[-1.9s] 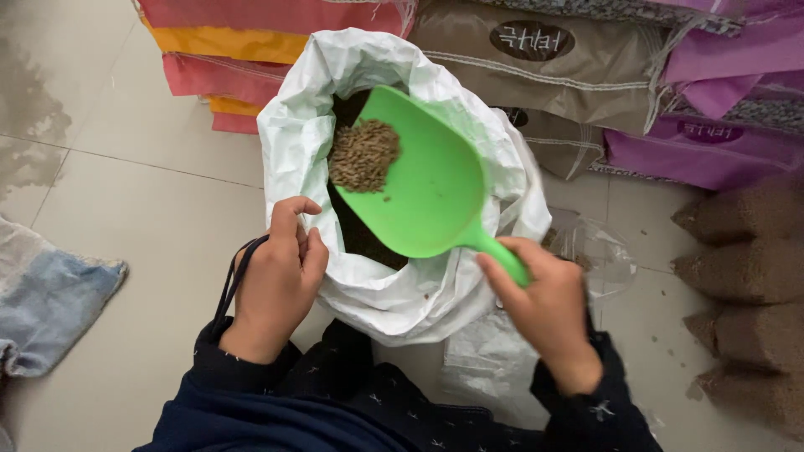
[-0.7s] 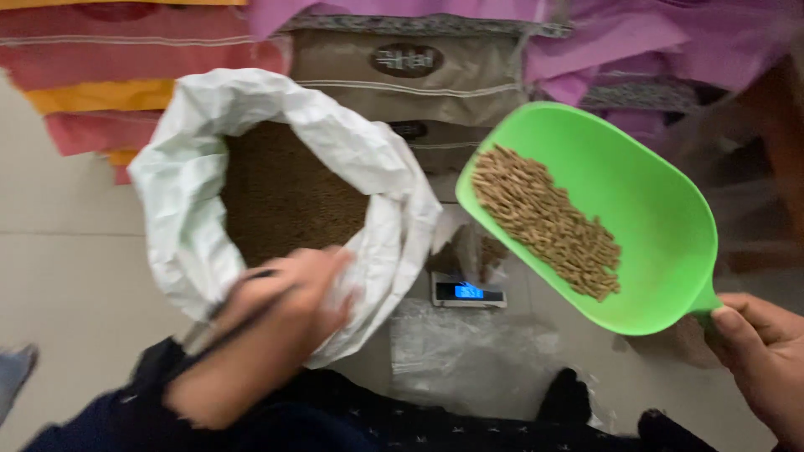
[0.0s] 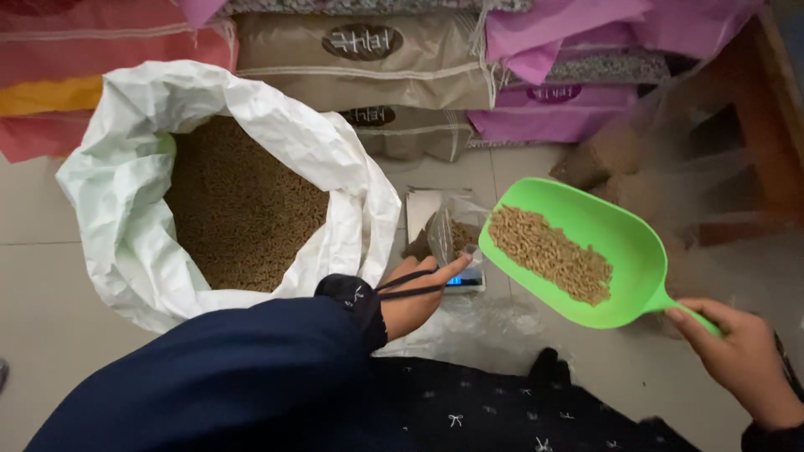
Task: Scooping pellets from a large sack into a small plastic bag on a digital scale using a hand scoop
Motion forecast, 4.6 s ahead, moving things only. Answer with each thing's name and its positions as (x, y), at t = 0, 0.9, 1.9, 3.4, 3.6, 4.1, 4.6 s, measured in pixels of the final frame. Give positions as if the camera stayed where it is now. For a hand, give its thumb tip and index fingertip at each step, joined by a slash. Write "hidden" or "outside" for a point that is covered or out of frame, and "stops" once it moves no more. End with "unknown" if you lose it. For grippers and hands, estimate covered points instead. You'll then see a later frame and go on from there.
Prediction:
green plastic scoop: (579, 255) (562, 263) (566, 254) (565, 246) stops
left hand: (432, 290)/(458, 258) (440, 294)/(447, 279) (432, 291)/(428, 286) (433, 286)/(434, 283) (432, 286)/(433, 282) (433, 286)/(435, 279) (434, 284)/(440, 277)
right hand: (677, 322)/(678, 312) (658, 318)/(665, 304) (662, 311)/(672, 297) (657, 302)/(673, 290) (657, 302)/(672, 290) (658, 301)/(676, 291) (659, 300)/(679, 288)

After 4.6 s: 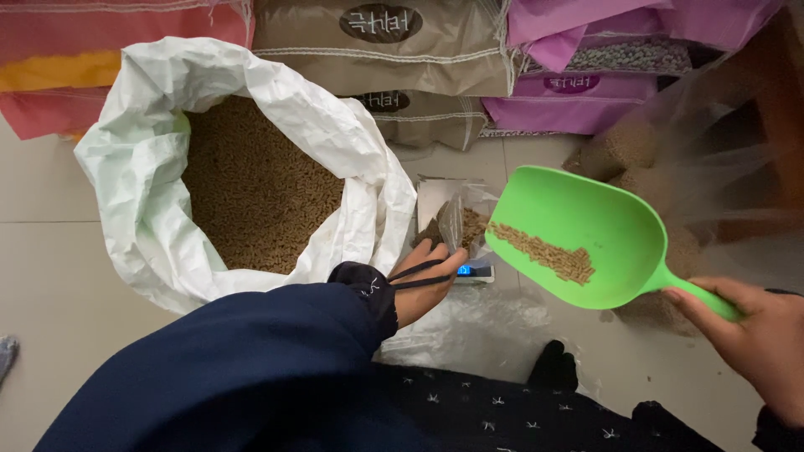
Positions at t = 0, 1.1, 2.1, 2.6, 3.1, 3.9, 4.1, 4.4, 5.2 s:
green plastic scoop: (584, 239) (589, 235) (586, 240) (585, 239) (587, 238) (613, 183) (525, 175) (300, 198) (254, 203)
left hand: (446, 271)/(453, 263) (446, 274)/(450, 268) (445, 271)/(449, 266) (445, 271)/(448, 268) (445, 272)/(452, 265) (201, 233)/(174, 179) (170, 256)/(95, 206) (175, 257)/(92, 206) (212, 275)/(138, 222)
right hand: (678, 295)/(699, 284) (680, 297)/(697, 287) (676, 296)/(697, 288) (674, 298)/(692, 288) (675, 300)/(694, 291) (715, 271)/(703, 297) (646, 270)/(630, 262) (408, 259)/(412, 228) (285, 242)/(299, 238)

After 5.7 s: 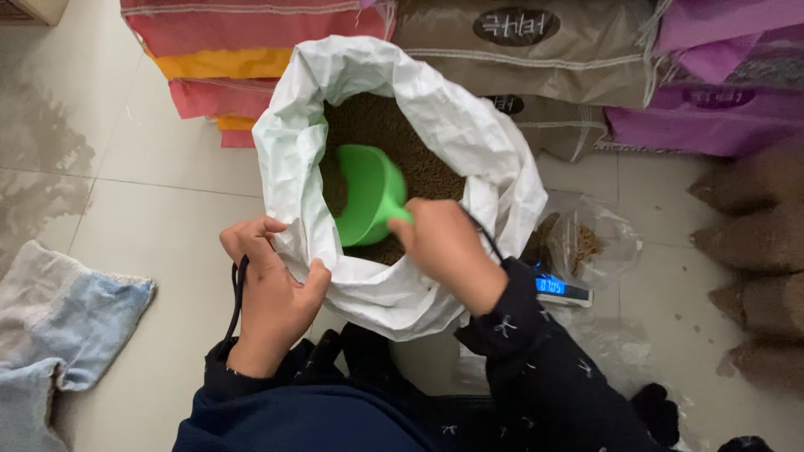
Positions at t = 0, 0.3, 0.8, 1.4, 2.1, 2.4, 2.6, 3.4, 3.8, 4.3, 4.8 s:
green plastic scoop: (369, 196) (365, 189) (366, 163) (400, 194) (425, 182) (622, 169) (774, 157) (707, 246) (700, 265) (696, 275) (710, 271)
left hand: (323, 267)/(283, 233) (322, 263)/(283, 233) (326, 265)/(283, 227) (325, 264)/(278, 221) (325, 273)/(293, 253) unknown
right hand: (394, 224)/(408, 222) (380, 226)/(394, 226) (397, 222)/(399, 213) (479, 262)/(476, 254) (543, 251)/(528, 251) (720, 239)/(680, 273) outside outside outside outside outside

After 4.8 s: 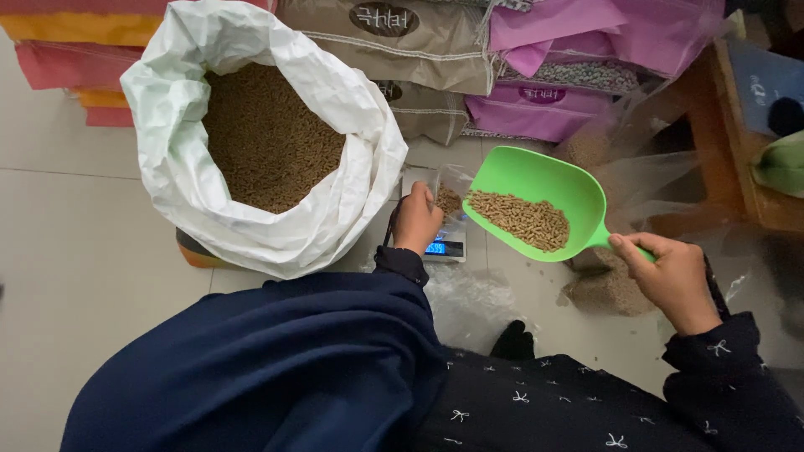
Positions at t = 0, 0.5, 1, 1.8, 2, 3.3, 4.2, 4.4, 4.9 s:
left hand: (431, 211)/(426, 202) (426, 194)/(414, 214) (437, 200)/(419, 217) (437, 210)/(423, 223) (441, 207)/(423, 223) (431, 214)/(422, 224) stops
right hand: (617, 244)/(618, 242) (621, 234)/(624, 236) (620, 235)/(627, 234) (626, 238)/(631, 235) (626, 237)/(630, 237) (619, 241)/(627, 239) (616, 244)/(625, 242) (619, 242)/(629, 239) (623, 239)/(635, 236)

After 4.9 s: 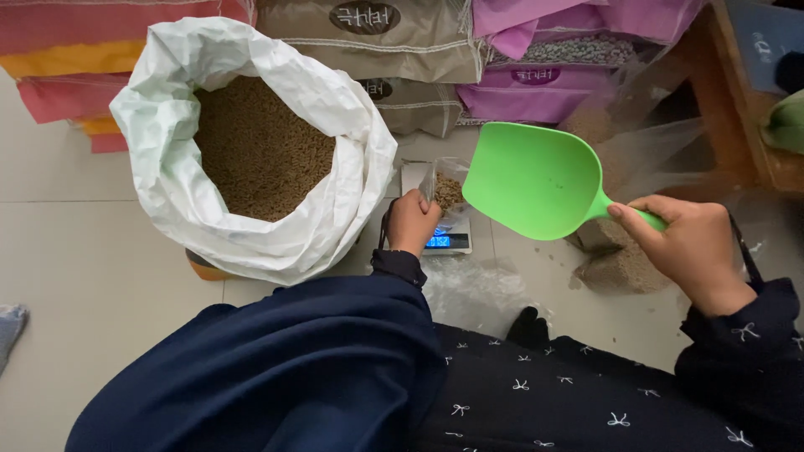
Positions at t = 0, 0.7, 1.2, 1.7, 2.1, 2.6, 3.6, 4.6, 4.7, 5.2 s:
green plastic scoop: (538, 182) (545, 181) (541, 170) (305, 134) (277, 155) (265, 145) (324, 125) (550, 155) (539, 180) (542, 195)
left hand: (431, 206)/(420, 218) (613, 74)/(570, 92) (278, 189)/(249, 186) (268, 216)/(270, 222) (242, 224)/(263, 223) (245, 227)/(259, 226) (273, 205)/(255, 201) (423, 230)/(426, 226) (421, 233)/(424, 229) (423, 232)/(422, 232)
right hand: (619, 212)/(632, 208) (611, 206)/(629, 200) (608, 196)/(628, 192) (370, 163)/(391, 152) (302, 169)/(326, 175) (295, 179)/(305, 180) (396, 176)/(396, 186) (639, 201)/(640, 237) (625, 215)/(629, 246) (621, 226)/(625, 229)

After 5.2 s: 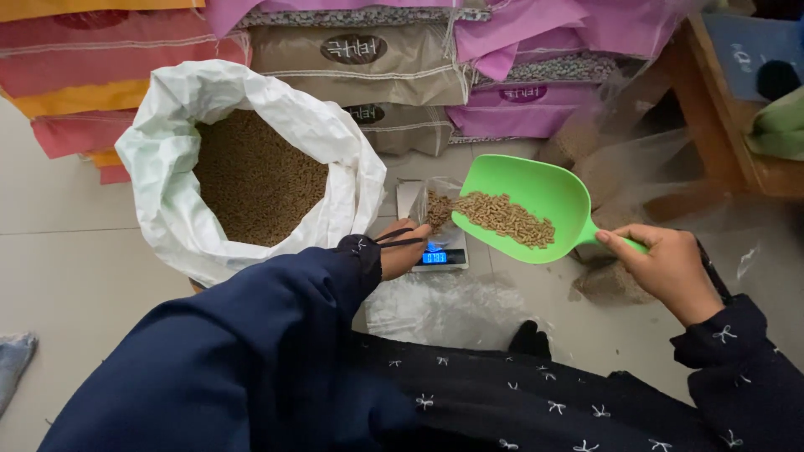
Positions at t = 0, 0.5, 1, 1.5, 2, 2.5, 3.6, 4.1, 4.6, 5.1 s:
green plastic scoop: (528, 211) (526, 209) (520, 210) (519, 208) (519, 207) (518, 205) (524, 205) (526, 202) (522, 205) (526, 191)
right hand: (606, 240)/(610, 242) (606, 239)/(612, 238) (597, 237)/(605, 235) (598, 235)/(606, 233) (597, 232)/(605, 231) (596, 232)/(605, 229) (600, 232)/(611, 230) (599, 229)/(614, 228) (594, 230)/(609, 227) (600, 220)/(614, 218)

